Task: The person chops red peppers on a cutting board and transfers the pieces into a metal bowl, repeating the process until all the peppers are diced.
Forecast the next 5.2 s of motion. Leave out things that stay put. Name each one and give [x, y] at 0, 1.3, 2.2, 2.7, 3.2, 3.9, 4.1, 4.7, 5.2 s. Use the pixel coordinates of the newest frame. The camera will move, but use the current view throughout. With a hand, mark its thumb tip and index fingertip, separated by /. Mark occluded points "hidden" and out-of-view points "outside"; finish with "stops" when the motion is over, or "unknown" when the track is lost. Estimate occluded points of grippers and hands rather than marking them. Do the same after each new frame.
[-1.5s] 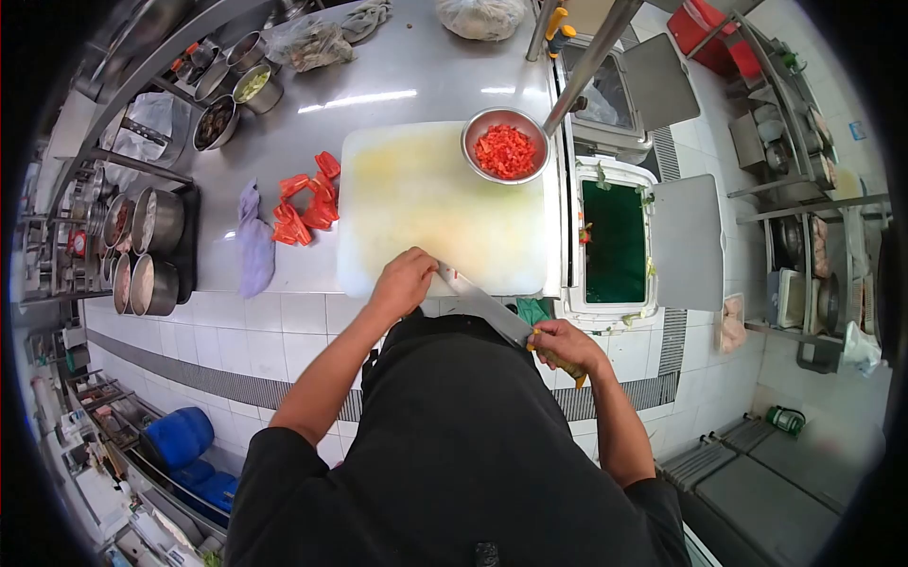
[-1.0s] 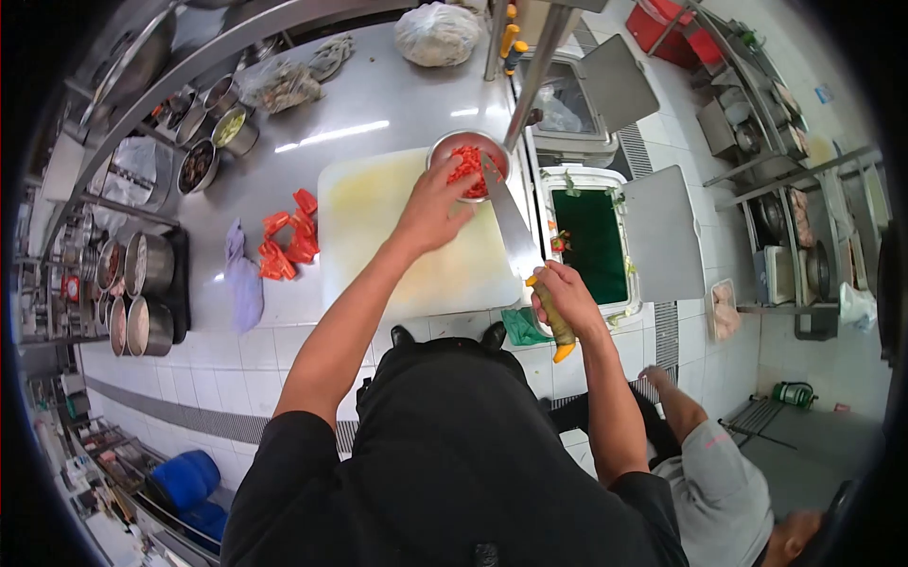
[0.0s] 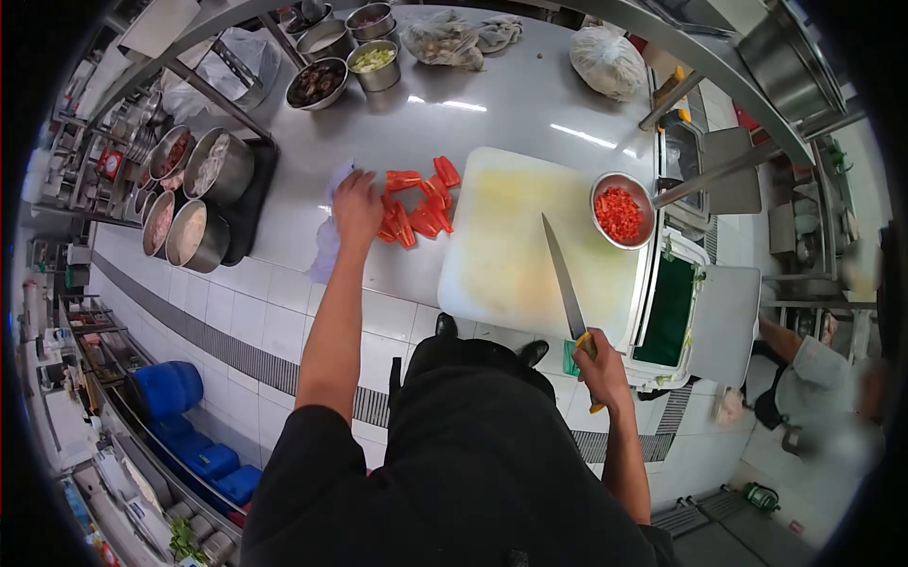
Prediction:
kitchen knife with yellow handle: [572, 308] [596, 329] [587, 329] [597, 333] [585, 319] [589, 333] stops
red pepper piece: [402, 180] [564, 304] [569, 306] [569, 307] [568, 308] stops
left hand: [377, 187]/[373, 174] [560, 316]/[561, 291] [565, 310]/[562, 291] [565, 311]/[562, 293] [563, 312]/[561, 297] [560, 311]/[558, 296] stops
right hand: [575, 350]/[584, 334] [611, 377]/[617, 362] [606, 377]/[615, 365] [618, 381]/[627, 371] [605, 364]/[615, 356] unknown

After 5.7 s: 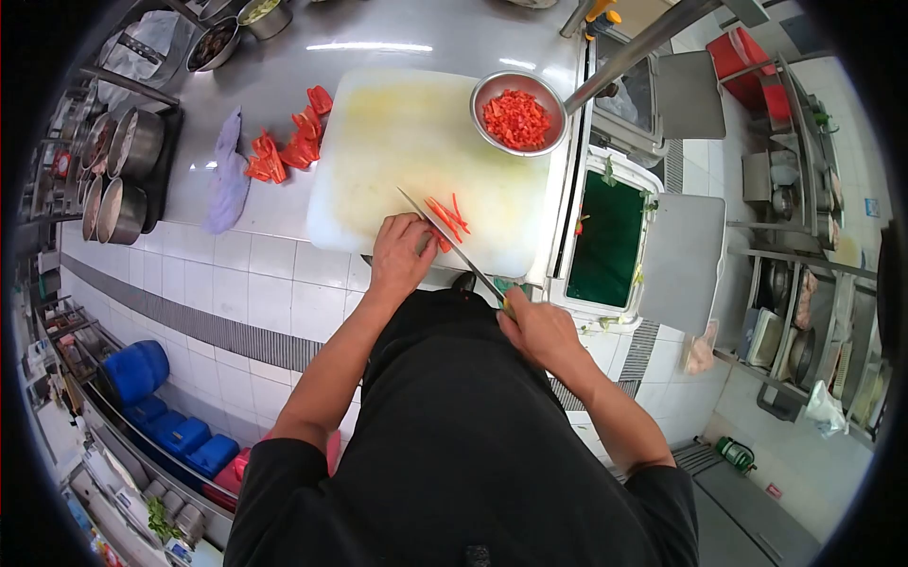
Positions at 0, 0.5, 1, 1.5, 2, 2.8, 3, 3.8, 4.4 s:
kitchen knife with yellow handle: [465, 259] [458, 236] [479, 250] [481, 251] [489, 266] [462, 240] [472, 254] [457, 241] [450, 240]
red pepper piece: [443, 237] [468, 207] stops
red pepper piece: [306, 132] [306, 132] [383, 203] [437, 224] [446, 229] [444, 236] [444, 234] [439, 237] [436, 239]
left hand: [432, 239]/[431, 227] [340, 161]/[319, 152] [378, 207]/[377, 183] [430, 228]/[433, 212] [438, 229]/[439, 212] [436, 234]/[435, 225] [435, 232]/[433, 223] [429, 236]/[428, 227] [427, 237]/[426, 228]
right hand: [500, 315]/[516, 302] [482, 289]/[496, 274] [498, 303]/[509, 289] [507, 309]/[520, 294] [515, 324]/[529, 313] [490, 293]/[502, 278] [505, 315]/[520, 303] [490, 295]/[504, 286] [481, 292]/[495, 283]

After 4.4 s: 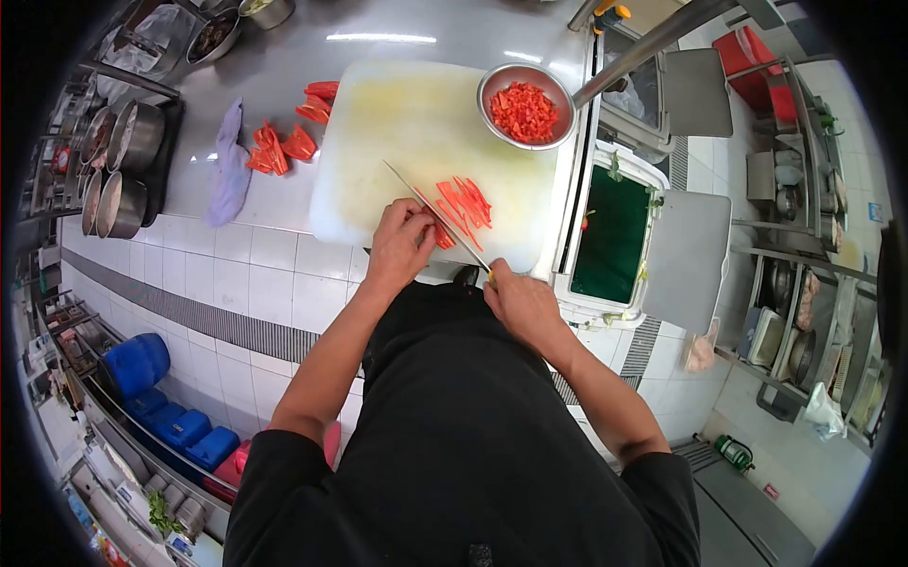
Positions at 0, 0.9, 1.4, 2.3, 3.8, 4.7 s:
kitchen knife with yellow handle: [455, 234] [473, 266] [460, 249] [466, 257] [476, 239] [485, 259]
red pepper piece: [322, 89] [322, 89] [322, 89] [322, 89] [437, 216] [443, 225]
left hand: [432, 231]/[431, 221] [427, 234]/[424, 226] [426, 240]/[428, 230] [431, 237]/[430, 229] [420, 209]/[417, 198] [432, 221]/[434, 210]
right hand: [486, 287]/[500, 279] [508, 325]/[522, 312] [496, 302]/[510, 292] [502, 309]/[514, 299] [499, 290]/[510, 277] [519, 314]/[531, 303]

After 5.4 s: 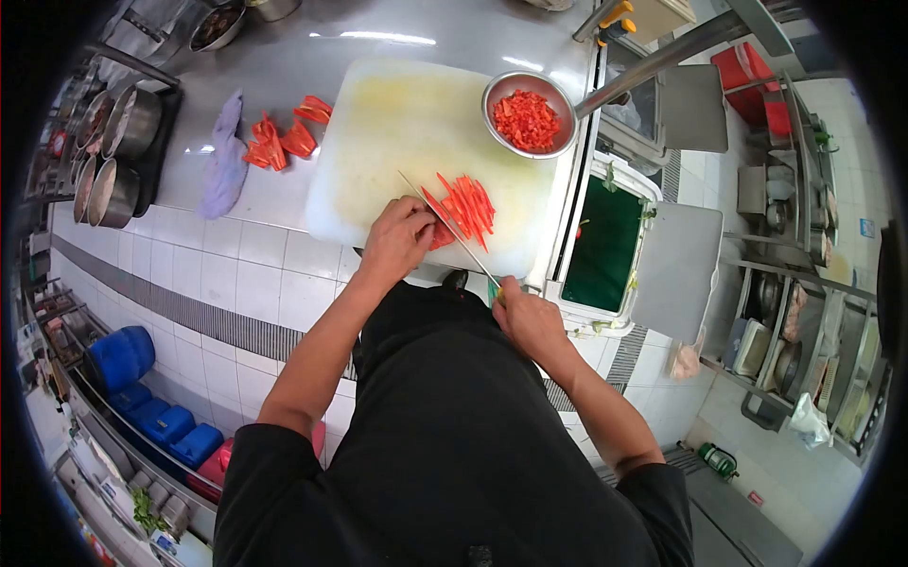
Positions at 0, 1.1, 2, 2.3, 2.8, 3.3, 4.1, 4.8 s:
kitchen knife with yellow handle: [465, 248] [455, 247] [464, 264] [445, 240] [462, 260] [466, 265] [431, 229] [454, 249]
red pepper piece: [314, 109] [314, 109] [314, 109] [314, 109] [314, 109] [314, 109] [314, 109] [341, 134]
left hand: [430, 228]/[432, 217] [425, 232]/[424, 224] [422, 235]/[421, 227] [416, 246]/[418, 234] [418, 241]/[420, 229] [421, 240]/[422, 230] [414, 235]/[412, 226] [322, 116]/[321, 119]
right hand: [496, 303]/[509, 292] [489, 300]/[502, 292] [499, 323]/[513, 308] [478, 292]/[491, 281] [500, 313]/[512, 303] [502, 319]/[515, 308] [465, 278]/[479, 269] [482, 304]/[495, 291]

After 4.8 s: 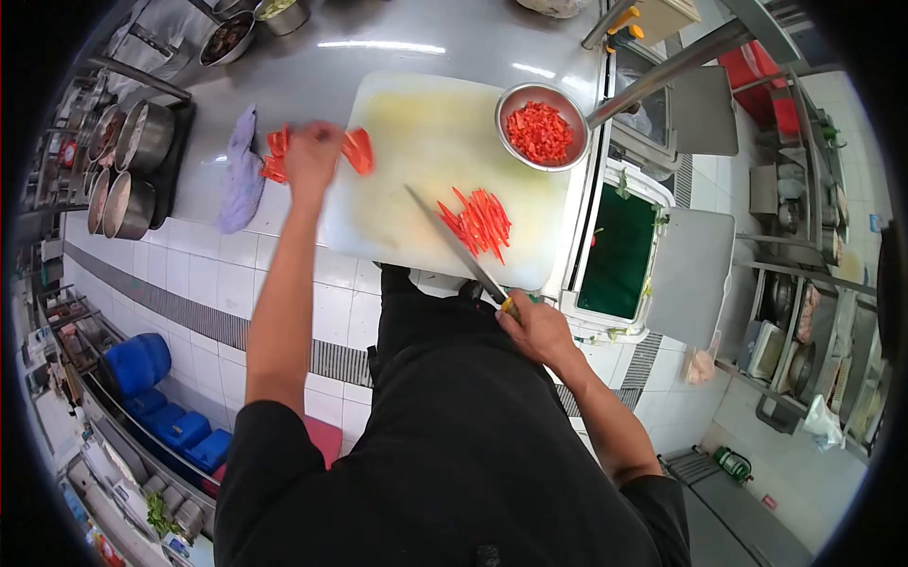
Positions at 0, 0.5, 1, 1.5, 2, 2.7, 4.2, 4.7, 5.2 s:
kitchen knife with yellow handle: [471, 262] [489, 254] [500, 278] [479, 247] [481, 251] [472, 246] [477, 261] [484, 277] [477, 274]
red pepper piece: [356, 150] [443, 242] [459, 244] [456, 248] [457, 250] [457, 251] [456, 250] [453, 251] [449, 252]
left hand: [337, 132]/[336, 134] [437, 243]/[437, 232] [448, 240]/[447, 224] [450, 247]/[450, 230] [450, 249]/[449, 233] [450, 250]/[448, 236] [447, 248]/[447, 238] [444, 247]/[441, 237] [442, 248]/[438, 240]
right hand: [499, 316]/[511, 302] [514, 307]/[525, 293] [530, 338]/[542, 321] [510, 299]/[522, 287] [510, 304]/[524, 294] [506, 300]/[520, 292] [510, 314]/[524, 305] [518, 329]/[530, 320] [512, 329]/[524, 315]

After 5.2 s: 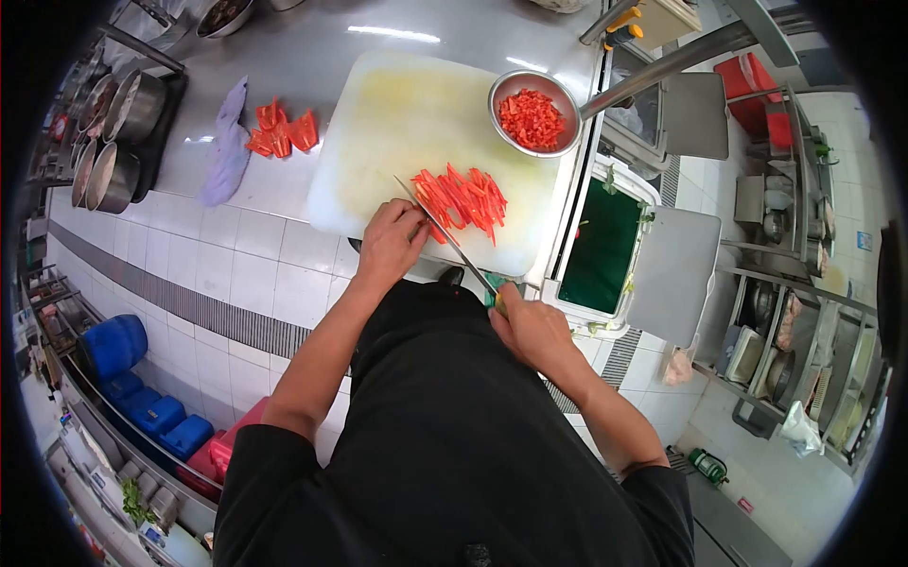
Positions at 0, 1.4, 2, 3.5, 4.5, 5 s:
kitchen knife with yellow handle: [461, 255] [471, 263] [457, 255] [469, 251] [455, 237] [463, 250]
red pepper piece: [304, 130] [304, 130] [304, 130] [431, 224] stops
right hand: [494, 313]/[508, 300] [505, 321]/[519, 306] [491, 310]/[505, 300] [499, 313]/[512, 296] [487, 295]/[501, 282] [493, 307]/[508, 298]

